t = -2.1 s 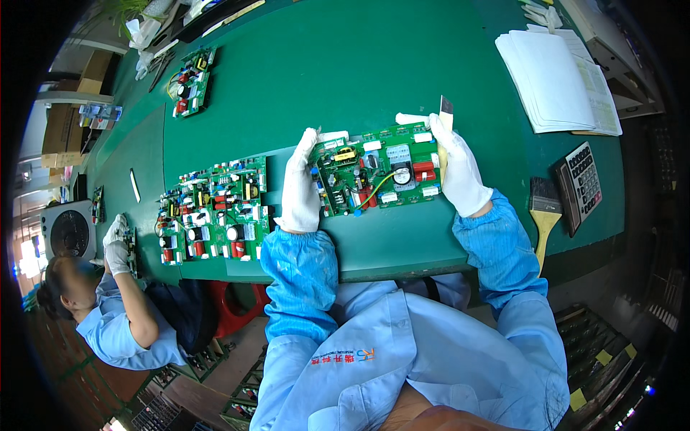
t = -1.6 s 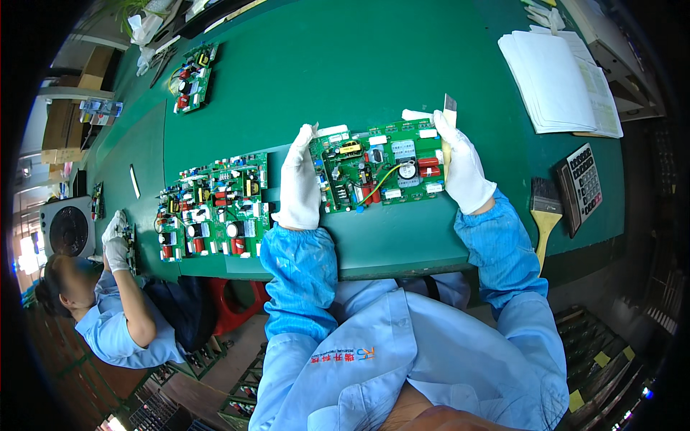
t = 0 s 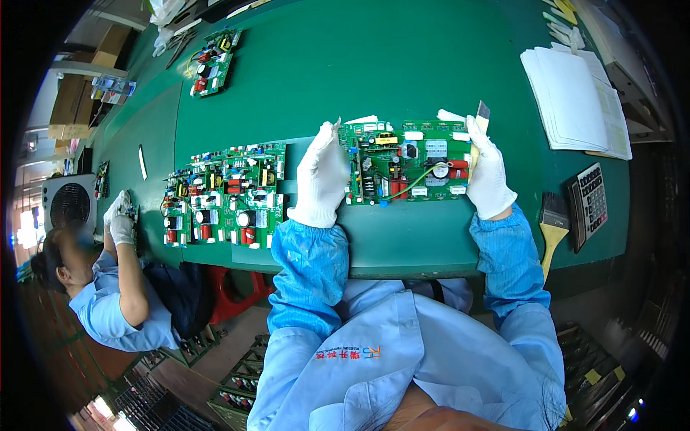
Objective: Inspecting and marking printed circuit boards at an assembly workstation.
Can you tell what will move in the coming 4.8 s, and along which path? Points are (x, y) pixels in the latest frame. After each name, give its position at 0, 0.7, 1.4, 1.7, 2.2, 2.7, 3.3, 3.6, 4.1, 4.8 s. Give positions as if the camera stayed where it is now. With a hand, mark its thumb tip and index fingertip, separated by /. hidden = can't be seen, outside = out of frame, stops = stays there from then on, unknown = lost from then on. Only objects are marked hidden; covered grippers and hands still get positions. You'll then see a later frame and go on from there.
green circuit board with yellow wire: (406, 163) (408, 162) (414, 157) (414, 157) (414, 157) (414, 157) (418, 157) (413, 157) (417, 155) (426, 162)
small blade with tape-wrapped handle: (480, 128) (482, 128) (482, 175) (514, 189) (568, 225) (569, 228) (487, 126) (491, 132) (495, 135) (514, 134)
left hand: (323, 127)/(356, 117) (321, 121)/(365, 110) (417, 211)/(316, 100) (417, 188)/(343, 100) (342, 124)/(327, 102) (341, 126)/(334, 107) (334, 127)/(348, 113) (320, 123)/(341, 109) (319, 126)/(345, 107) (353, 140)/(316, 90)
right hand: (474, 121)/(445, 114) (476, 119)/(443, 116) (445, 177)/(433, 157) (474, 183)/(475, 154) (559, 209)/(560, 198) (559, 207)/(555, 192) (473, 123)/(452, 115) (476, 127)/(452, 114) (483, 126)/(457, 114) (499, 129)/(471, 114)

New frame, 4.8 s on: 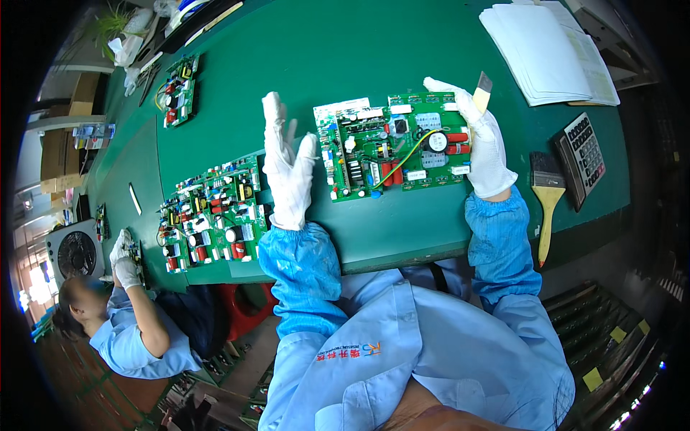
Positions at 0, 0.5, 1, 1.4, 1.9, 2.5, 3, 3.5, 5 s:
green circuit board with yellow wire: (395, 144) (400, 143) (383, 155) (394, 139) (410, 144) (410, 146) (407, 145) (405, 143) (400, 142)
small blade with tape-wrapped handle: (481, 97) (476, 95) (465, 119) (485, 98) (502, 98) (499, 98) (495, 95) (492, 95) (489, 94)
left hand: (317, 138)/(271, 98) (362, 155)/(334, 118) (343, 171)/(328, 146) (337, 147)/(355, 126) (322, 140)/(352, 117) (321, 145)/(352, 122) (319, 138)/(353, 120) (321, 138)/(352, 117) (316, 135)/(351, 116)
right hand: (463, 96)/(432, 86) (464, 93)/(435, 82) (456, 99)/(429, 131) (467, 91)/(447, 104) (491, 99)/(468, 88) (489, 101)/(467, 88) (483, 95)/(458, 91) (480, 94)/(455, 92) (477, 90)/(450, 93)

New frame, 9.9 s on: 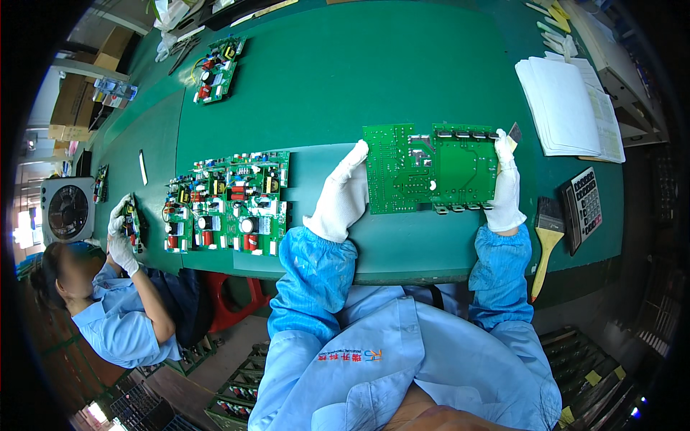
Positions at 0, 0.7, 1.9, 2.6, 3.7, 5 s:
green circuit board with yellow wire: (430, 168) (430, 167) (415, 171) (418, 181) (418, 147) (469, 161)
small blade with tape-wrapped handle: (512, 139) (512, 139) (491, 179) (389, 317) (350, 299) (347, 292)
right hand: (502, 136)/(479, 130) (498, 138)/(479, 127) (482, 159)/(465, 140) (389, 305)/(399, 294) (358, 293)/(353, 285) (349, 274)/(356, 266)

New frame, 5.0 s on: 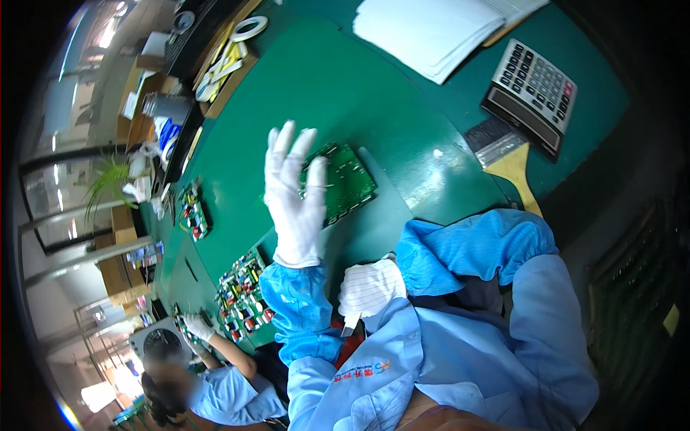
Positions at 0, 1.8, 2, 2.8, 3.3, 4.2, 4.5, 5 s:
green circuit board with yellow wire: (335, 183) (315, 226) (314, 223) (308, 171) (304, 225) stops
small blade with tape-wrapped handle: (351, 320) (366, 259) (369, 254) (376, 151) (341, 281) (342, 274) (351, 255) (346, 238)
left hand: (321, 164)/(313, 136) (308, 229)/(286, 216) (307, 228)/(286, 214) (322, 232)/(284, 209) (290, 233)/(293, 221) (288, 237)/(296, 224) (285, 232)/(294, 214) (291, 234)/(294, 217)
right hand: (348, 305)/(349, 298) (362, 252)/(346, 234) (369, 248)/(350, 229) (340, 147)/(354, 123) (335, 256)/(298, 249) (351, 263)/(323, 251) (347, 255)/(332, 239) (352, 243)/(339, 229)

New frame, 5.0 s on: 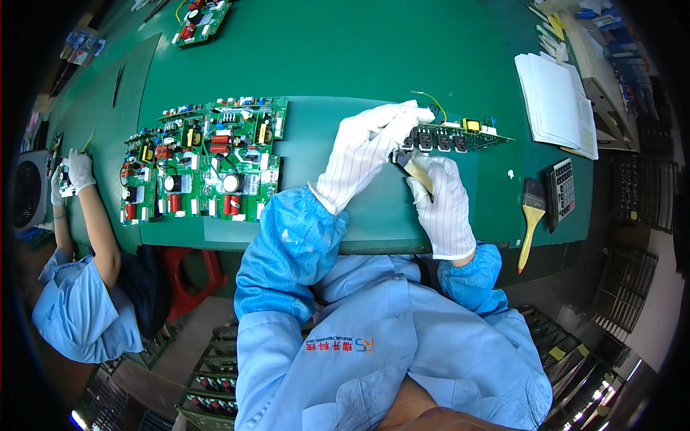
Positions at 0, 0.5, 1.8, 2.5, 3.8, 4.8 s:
small blade with tape-wrapped handle: (416, 173) (409, 175) (400, 175) (394, 176) (399, 189) (398, 192)
right hand: (414, 181)/(423, 161) (409, 182)/(412, 170) (403, 183)/(406, 168) (398, 184)/(402, 168) (403, 198)/(405, 183) (404, 201)/(405, 186)

